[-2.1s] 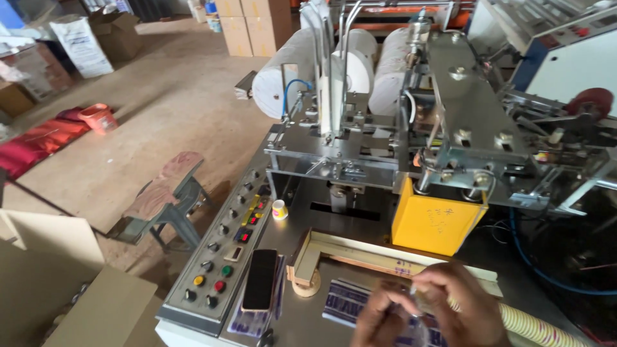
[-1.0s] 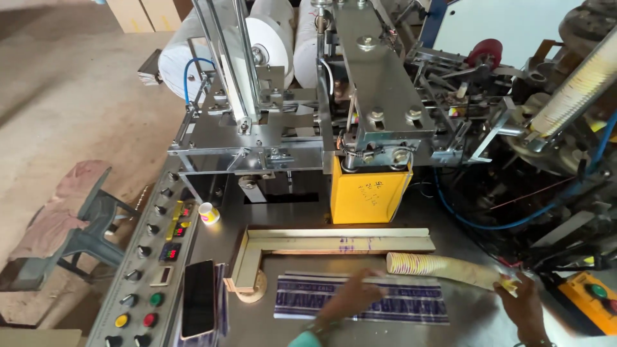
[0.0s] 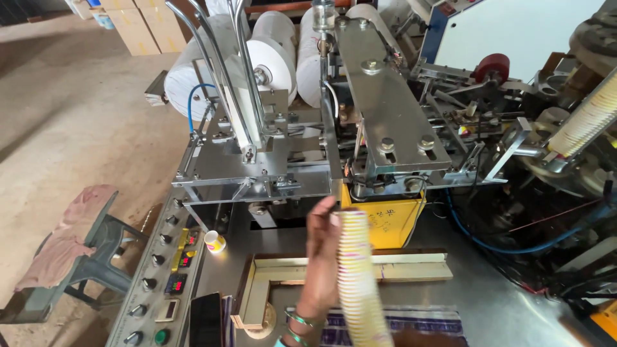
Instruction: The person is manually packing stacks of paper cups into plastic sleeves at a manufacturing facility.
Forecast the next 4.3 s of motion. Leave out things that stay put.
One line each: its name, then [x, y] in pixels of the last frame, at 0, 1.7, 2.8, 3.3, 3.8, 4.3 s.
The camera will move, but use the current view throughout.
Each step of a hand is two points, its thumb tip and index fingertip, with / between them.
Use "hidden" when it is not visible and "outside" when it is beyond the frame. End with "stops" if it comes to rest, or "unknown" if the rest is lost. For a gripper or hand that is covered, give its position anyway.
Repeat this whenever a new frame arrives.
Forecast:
long stack of paper cups: [359, 281] [302, 263] stops
stack of yellow and white paper cups: [588, 118] [588, 118] outside [431, 232] [414, 259] [410, 272]
right hand: outside/[412, 311] [472, 200]/[479, 188] outside [394, 253]/[414, 237] [383, 261]/[383, 265] [401, 274]/[399, 244]

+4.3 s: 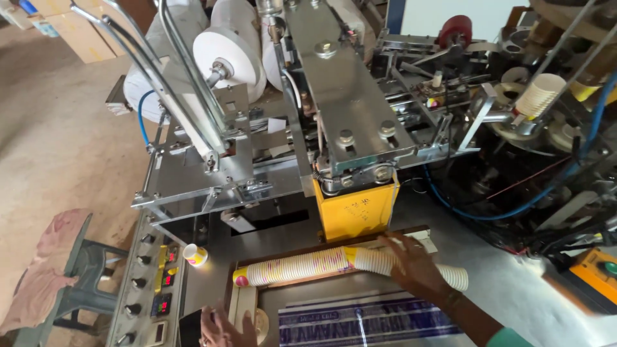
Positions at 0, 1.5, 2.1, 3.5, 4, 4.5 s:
stack of yellow and white paper cups: [400, 265] [412, 253] [410, 248] stops
left hand: [247, 313]/[220, 300] [351, 260]/[347, 246] [340, 294]/[343, 279] outside/[320, 343] [288, 341]/outside [291, 331]/[301, 331]
right hand: [392, 266]/[387, 236] [360, 270]/[354, 245] [396, 289]/[393, 268] [422, 322]/[420, 316] [442, 304]/[438, 298] [443, 305]/[442, 296]

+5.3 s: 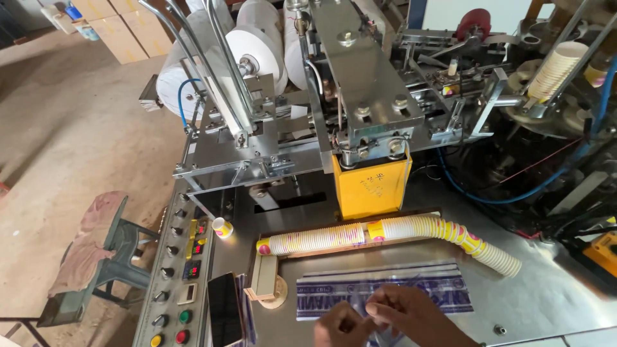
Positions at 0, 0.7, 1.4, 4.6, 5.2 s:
clear plastic sleeve with blue print: [376, 330] [370, 304] [347, 271] [370, 283] [365, 286]
left hand: [373, 316]/[356, 330] [348, 289]/[350, 288] [285, 254]/[284, 258] [348, 286]/[343, 267] unknown
right hand: [372, 311]/[370, 316] [380, 300]/[380, 302] [363, 235]/[368, 234] [399, 258]/[399, 266] [411, 273]/[406, 257]

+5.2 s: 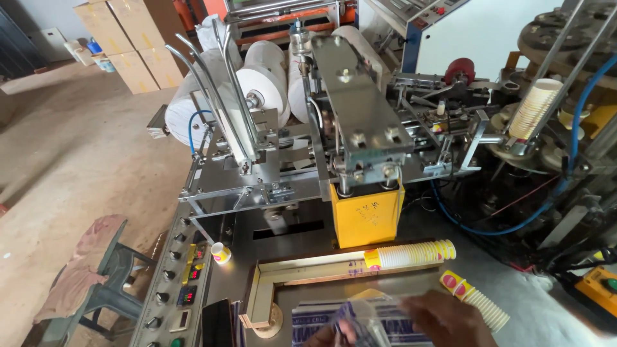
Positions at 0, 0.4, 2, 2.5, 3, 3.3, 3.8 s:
clear plastic sleeve with blue print: [366, 323] [370, 318] [383, 329] [379, 328] [375, 331] [372, 328] [373, 333]
right hand: [413, 311]/[408, 294] [403, 322]/[413, 294] [388, 313]/[382, 313] [380, 334]/[385, 321] [385, 334]/[377, 315] [387, 335]/[387, 328] [385, 328]/[387, 329]

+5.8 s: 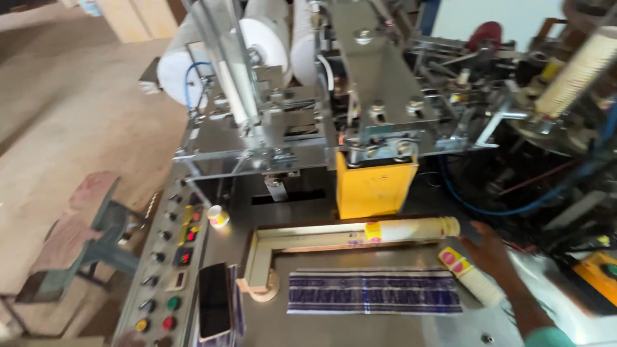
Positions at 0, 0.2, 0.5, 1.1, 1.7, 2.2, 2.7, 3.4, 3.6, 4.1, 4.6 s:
stack of yellow and white paper cups: [412, 229] [404, 230] [314, 224] stops
short stack of paper cups: [470, 276] [470, 276] [469, 268] [387, 229] hidden hidden hidden hidden hidden hidden hidden
clear plastic sleeve with blue print: [373, 293] [373, 293] [373, 293] [373, 293] [373, 293] [373, 293] [375, 281] [378, 279] [376, 279] [394, 269] [389, 267]
right hand: [461, 236]/[473, 221] [421, 247]/[439, 223] [456, 268]/[474, 244] [404, 255]/[397, 225] [370, 255]/[368, 243] [401, 299]/[403, 294] [394, 323]/[402, 299] [398, 326]/[404, 281] [408, 310]/[409, 274] [374, 320]/[385, 256] [425, 294]/[419, 271]

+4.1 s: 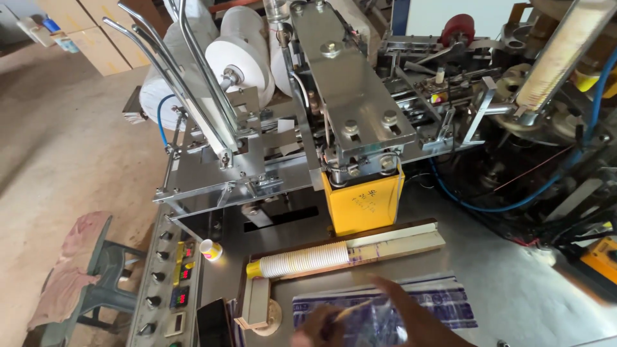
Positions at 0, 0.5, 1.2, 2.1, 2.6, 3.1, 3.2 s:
clear plastic sleeve with blue print: [368, 320] [369, 315] [376, 274] [368, 304] [370, 302] [381, 298] [383, 292]
left hand: [344, 316]/[342, 308] [304, 317]/[301, 305] [311, 310]/[309, 324] [358, 312]/[347, 321] [361, 308]/[360, 304] [360, 301]/[357, 306] [360, 301]/[353, 299]
right hand: outside/[374, 275] [420, 309]/[411, 283] [478, 256]/[463, 256] [373, 312]/[381, 312] [372, 315]/[373, 311] [363, 318]/[357, 289] [368, 316]/[359, 297]

